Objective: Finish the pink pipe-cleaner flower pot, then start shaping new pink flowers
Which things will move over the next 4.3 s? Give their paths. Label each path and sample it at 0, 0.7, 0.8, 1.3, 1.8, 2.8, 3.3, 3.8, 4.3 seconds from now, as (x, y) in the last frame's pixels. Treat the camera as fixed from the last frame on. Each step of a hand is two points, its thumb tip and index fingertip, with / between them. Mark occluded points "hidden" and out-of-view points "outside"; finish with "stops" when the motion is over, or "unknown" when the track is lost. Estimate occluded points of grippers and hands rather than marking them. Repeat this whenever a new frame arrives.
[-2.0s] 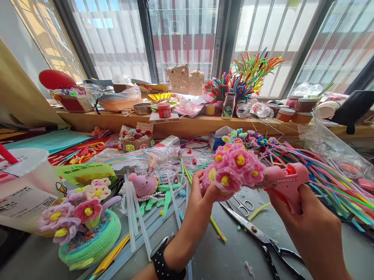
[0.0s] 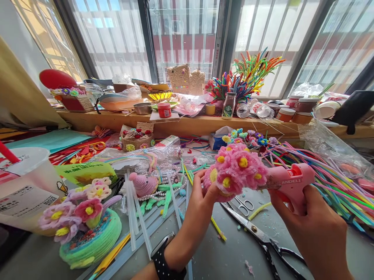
pink pipe-cleaner flower pot: (231, 172) (230, 172) (230, 171) (230, 170) (224, 171) (223, 175) stops
pink hot glue gun: (289, 182) (289, 182) (289, 181) (291, 180) (300, 181) (298, 182) (294, 181) (291, 182) (290, 182)
left hand: (217, 178)/(212, 170) (217, 178)/(210, 170) (216, 178)/(211, 170) (217, 176)/(212, 167) (217, 175)/(218, 170) (216, 178)/(229, 178) (218, 179)/(232, 179) (219, 181)/(233, 181) (219, 180)/(228, 180)
right hand: (272, 192)/(295, 203) (273, 194)/(291, 206) (274, 195)/(292, 206) (278, 194)/(295, 206) (289, 192)/(303, 206) (290, 192)/(301, 207) (281, 195)/(299, 207) (283, 193)/(293, 202) (284, 192)/(290, 195)

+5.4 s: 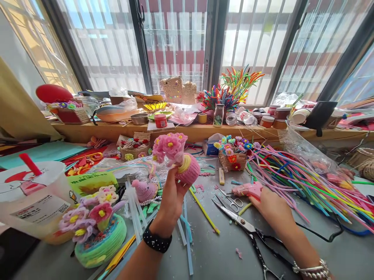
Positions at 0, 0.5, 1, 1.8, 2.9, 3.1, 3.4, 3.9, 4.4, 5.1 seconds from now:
pink pipe-cleaner flower pot: (177, 157) (170, 156) (170, 156) (168, 156) (196, 163) (199, 165) (207, 168) (213, 170) (217, 173) (219, 173)
pink hot glue gun: (251, 191) (255, 197) stops
left hand: (180, 165)/(183, 162) (174, 163)/(175, 159) (172, 164)/(175, 161) (172, 164)/(173, 160) (194, 169)/(196, 166) (198, 170)/(199, 168) (202, 171)/(200, 166) (206, 174)/(206, 170) (209, 176)/(211, 171) (216, 183)/(213, 173)
right hand: (253, 194)/(259, 198) (224, 198)/(225, 202) (210, 212)/(205, 208) (193, 270)/(193, 254) unknown

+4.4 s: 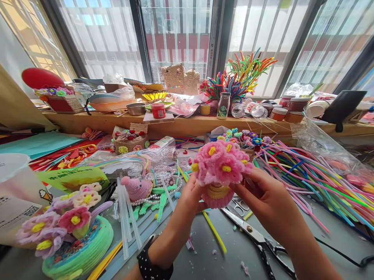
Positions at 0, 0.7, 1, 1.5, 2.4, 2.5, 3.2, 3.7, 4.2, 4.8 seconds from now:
pink pipe-cleaner flower pot: (220, 173) (224, 173) (224, 174) (225, 174) (227, 177) (228, 177) (230, 177) (230, 177) (218, 172) (222, 171)
translucent glue stick: hidden hidden hidden hidden hidden hidden hidden hidden (273, 206) (325, 231)
left hand: (211, 176)/(214, 169) (219, 186)/(216, 171) (219, 187)/(217, 172) (220, 188)/(217, 173) (223, 190)/(220, 175) (222, 190)/(219, 176) (222, 191)/(218, 179) (222, 191)/(218, 178) (218, 183)/(216, 173) (231, 201)/(213, 174)
right hand: (232, 182)/(231, 188) (234, 183)/(232, 187) (234, 184)/(233, 190) (234, 184)/(233, 189) (237, 185)/(233, 189) (238, 184)/(230, 184) (239, 185)/(236, 190) (236, 185)/(234, 187) (247, 173)/(247, 176) (277, 196)/(278, 191)

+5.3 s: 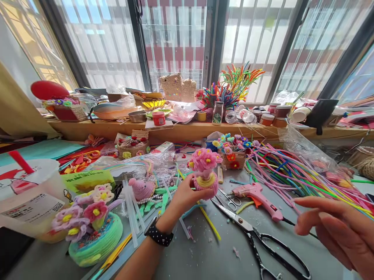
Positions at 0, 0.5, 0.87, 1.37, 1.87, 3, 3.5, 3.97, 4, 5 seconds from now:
pink hot glue gun: (255, 194) (255, 194) (255, 194) (257, 191) (290, 170) (287, 165) (279, 163) (271, 165) (270, 165) (274, 170)
translucent glue stick: (332, 240) outside (348, 244) (344, 241) hidden (327, 210) (340, 213) outside outside outside
left hand: (214, 192)/(207, 177) (210, 195)/(208, 182) (210, 194)/(205, 178) (209, 188)/(195, 173) (253, 204)/(245, 219) (299, 193)/(296, 184) (292, 188)/(286, 179) (283, 184)/(279, 178) (282, 184)/(277, 179) (287, 188)/(283, 189)

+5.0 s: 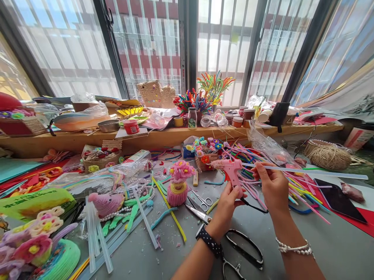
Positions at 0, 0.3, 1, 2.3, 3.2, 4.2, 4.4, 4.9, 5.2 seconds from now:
pink pipe-cleaner flower pot: (179, 184) (179, 184) (179, 184) (179, 184) (179, 184) (182, 182) (180, 174) (171, 164) (171, 168)
pink hot glue gun: (231, 170) (229, 171) (231, 170) (232, 170) (240, 166) (243, 167) (243, 167) (240, 168) (235, 169)
translucent glue stick: (301, 170) (296, 168) (293, 174) (290, 183) (299, 184) (291, 189) (287, 189) (275, 180) (270, 173)
left hand: (242, 185)/(243, 186) (243, 186)/(241, 189) (244, 191)/(243, 188) (244, 191)/(243, 187) (247, 199)/(238, 179) (182, 202)/(182, 184) (184, 193)/(179, 178) (182, 182)/(174, 167) (185, 185)/(177, 169)
right hand: (256, 163)/(256, 165) (255, 164)/(254, 166) (255, 165)/(256, 172) (249, 167)/(250, 167) (238, 172)/(238, 176) (241, 170)/(240, 174) (243, 170)/(239, 173) (230, 175)/(237, 180) (225, 180)/(234, 182)

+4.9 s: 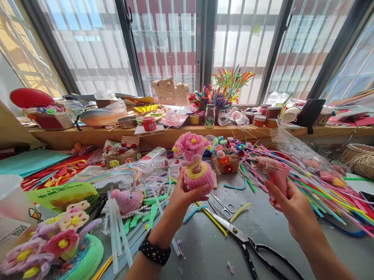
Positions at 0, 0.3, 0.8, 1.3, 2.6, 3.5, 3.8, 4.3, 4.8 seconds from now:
pink pipe-cleaner flower pot: (195, 163) (195, 168) (211, 174) stops
pink hot glue gun: (275, 173) (269, 174) (260, 179) (256, 181) (255, 182) (257, 181) stops
translucent glue stick: (330, 193) (322, 183) (310, 169) (311, 167) (307, 166) stops
left hand: (210, 185)/(196, 167) (214, 189)/(199, 169) (222, 194)/(201, 172) (225, 195)/(204, 173) (224, 195)/(204, 174) stops
right hand: (264, 181)/(270, 186) (258, 186)/(266, 188) (251, 193)/(262, 191) (248, 195)/(259, 191) (253, 196)/(259, 194) (257, 194)/(261, 194) (259, 194)/(263, 195) (260, 193)/(262, 194) (260, 193)/(261, 191)

